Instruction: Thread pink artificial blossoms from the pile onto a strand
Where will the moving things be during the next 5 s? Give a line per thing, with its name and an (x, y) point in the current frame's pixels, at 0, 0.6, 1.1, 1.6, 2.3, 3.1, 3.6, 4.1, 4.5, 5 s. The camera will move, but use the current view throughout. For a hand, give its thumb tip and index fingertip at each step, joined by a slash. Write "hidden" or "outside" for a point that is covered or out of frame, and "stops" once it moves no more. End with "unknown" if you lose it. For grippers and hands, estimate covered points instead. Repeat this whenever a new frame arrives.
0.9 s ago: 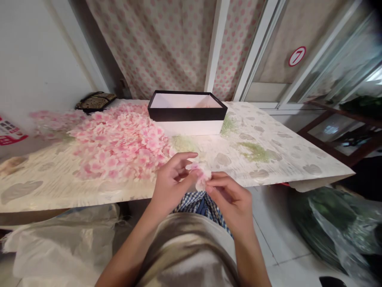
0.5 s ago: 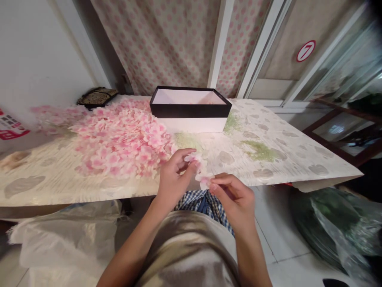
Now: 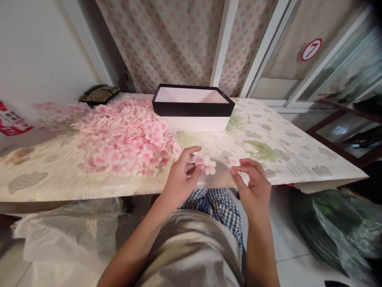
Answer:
pink artificial blossom: (207, 165) (213, 172) (217, 176) (215, 183) (214, 176) (221, 181) (237, 180) (232, 188) (226, 199) (228, 201)
pink artificial blossom: (198, 161) (194, 157) (190, 154) (190, 154) (190, 154) (190, 154) (190, 154) (190, 158) (193, 217) (201, 222)
left hand: (203, 166)/(202, 150) (213, 174)/(210, 150) (212, 177)/(219, 160) (207, 172)/(213, 184) (213, 172)/(204, 148) (220, 179)/(212, 149) (180, 152)/(182, 149) (189, 155)/(192, 157) (220, 199)/(217, 194) (222, 195)/(214, 198)
right hand: (233, 170)/(231, 169) (218, 181)/(218, 181) (220, 177)/(223, 167) (215, 182)/(217, 182) (218, 179)/(213, 178) (219, 181)/(221, 177) (232, 179)/(237, 179) (225, 189)/(236, 183) (225, 205)/(226, 201) (227, 204)/(230, 206)

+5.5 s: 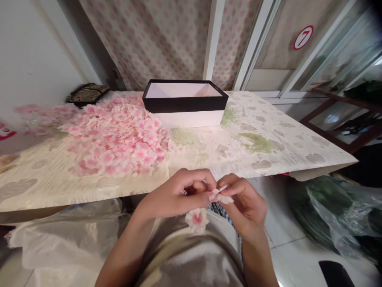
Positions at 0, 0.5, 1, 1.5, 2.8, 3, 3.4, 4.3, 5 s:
pink artificial blossom: (222, 195) (219, 198) (224, 225) (221, 218) (223, 210) (223, 216) (220, 216) hidden hidden
left hand: (218, 196)/(210, 199) (215, 203)/(212, 207) (201, 180)/(210, 183) (203, 181)/(211, 185) (213, 202)/(217, 209) (211, 207)/(216, 216) (215, 209)/(215, 221) (182, 137)/(185, 143) (168, 152)/(170, 150)
right hand: (220, 196)/(222, 198) (215, 195)/(216, 196) (223, 220)/(220, 228) (220, 214)/(217, 219) (222, 204)/(219, 207) (223, 209)/(219, 215) (222, 208)/(221, 205) (212, 165)/(207, 162) (211, 164)/(207, 166)

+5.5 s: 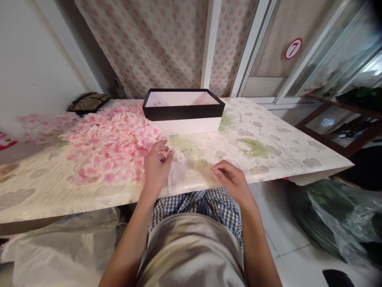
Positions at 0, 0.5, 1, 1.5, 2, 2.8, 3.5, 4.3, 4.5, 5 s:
pink artificial blossom: (165, 153) (204, 172) (218, 184) (229, 191) (216, 195) (215, 185) (226, 189) (230, 196) (241, 212) (243, 227)
pink artificial blossom: hidden hidden (179, 160) (179, 163) (188, 164) (211, 185) hidden hidden hidden hidden
thin pale green strand: hidden hidden hidden hidden hidden hidden hidden (202, 172) (202, 204) (200, 222)
left hand: (172, 151)/(171, 145) (207, 171)/(204, 167) (215, 187)/(220, 188) (179, 165)/(182, 163) (189, 162)/(190, 162) (212, 185)/(215, 189) (196, 140)/(200, 143) (215, 164)/(219, 169) (217, 191)/(217, 195) (220, 210)/(216, 215)
right hand: (215, 170)/(212, 172) (222, 184)/(222, 185) (217, 189)/(219, 191) (226, 191)/(225, 191) (215, 192)/(214, 194) (213, 185)/(216, 186) (223, 188)/(227, 188) (225, 200)/(231, 198) (238, 211)/(240, 209) (239, 229)/(245, 233)

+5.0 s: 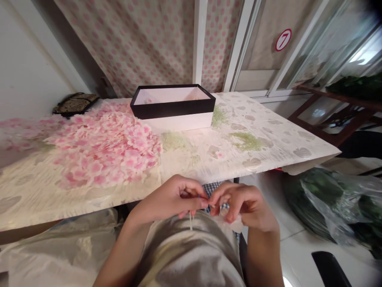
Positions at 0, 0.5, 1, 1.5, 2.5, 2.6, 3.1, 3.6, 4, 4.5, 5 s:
pink artificial blossom: (231, 220) (228, 214) (226, 225) (224, 229) hidden hidden hidden hidden hidden hidden hidden
thin pale green strand: (191, 218) (188, 222) (188, 236) (194, 243) hidden hidden hidden hidden hidden hidden hidden
pink artificial blossom: hidden hidden hidden hidden hidden (130, 134) (138, 131) (171, 159) (196, 173) (203, 174) (205, 175)
pink artificial blossom: hidden hidden hidden hidden hidden hidden hidden (170, 169) (189, 190) (192, 194) (193, 195)
left hand: (210, 205)/(207, 210) (218, 208)/(220, 212) (217, 217)/(218, 223) (217, 224)/(216, 234) (146, 146)/(149, 138) (135, 139)/(132, 128) (139, 137)/(137, 124) (172, 158)/(168, 164) (200, 173)/(192, 179) (205, 182)/(197, 182) (207, 182)/(200, 183)
right hand: (228, 222)/(232, 226) (222, 215)/(225, 213) (224, 220)/(224, 226) (219, 223)/(225, 230) (203, 165)/(200, 161) (202, 165)/(199, 158) (202, 160)/(205, 160) (201, 168)/(201, 167) (203, 180)/(202, 179) (204, 182)/(208, 185) (205, 182)/(211, 186)

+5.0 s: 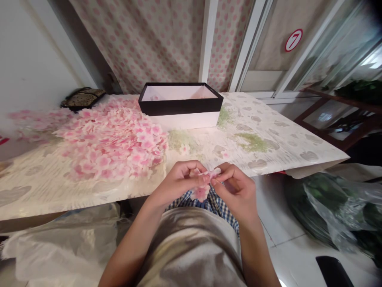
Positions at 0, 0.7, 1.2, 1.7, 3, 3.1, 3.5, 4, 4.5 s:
pink artificial blossom: (213, 173) (214, 177) (228, 206) (218, 191) (221, 177) (222, 176) (223, 175) (224, 186) (234, 180)
pink artificial blossom: (201, 192) (199, 183) (209, 187) (208, 192) hidden hidden hidden hidden hidden
left hand: (215, 180)/(208, 181) (206, 171)/(203, 174) (201, 183)/(212, 185) (203, 185)/(212, 192) (169, 152)/(173, 145) (172, 152)/(179, 147) (183, 145)/(185, 147) (206, 166)/(200, 172) (200, 166)/(206, 155)
right hand: (213, 180)/(219, 185) (216, 178)/(217, 177) (225, 202)/(226, 203) (214, 195)/(218, 195) (219, 178)/(221, 176) (220, 177)/(223, 176) (219, 175)/(224, 176) (220, 187)/(229, 187) (229, 181)/(236, 183)

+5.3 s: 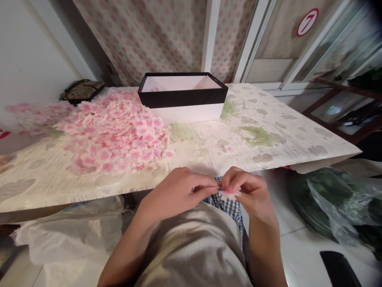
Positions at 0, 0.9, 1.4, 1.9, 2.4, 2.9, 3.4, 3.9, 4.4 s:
pink artificial blossom: (229, 194) (221, 217) (222, 216) (227, 203) hidden hidden hidden hidden hidden
pink artificial blossom: (169, 153) (169, 153) (169, 153) (169, 153) (169, 153) (169, 153) (169, 153) (186, 149) (208, 164)
left hand: (216, 190)/(219, 197) (209, 209)/(212, 224) (212, 209)/(216, 224) (213, 194)/(216, 201) (185, 144)/(186, 144) (173, 150)/(176, 146) (168, 155)/(172, 147) (182, 151)/(190, 156) (201, 167)/(206, 177)
right hand: (226, 192)/(230, 192) (217, 211)/(224, 220) (217, 208)/(224, 216) (228, 199)/(231, 201) (209, 152)/(208, 152) (215, 151)/(212, 151) (217, 151)/(216, 150) (215, 154)/(215, 153) (207, 171)/(209, 171)

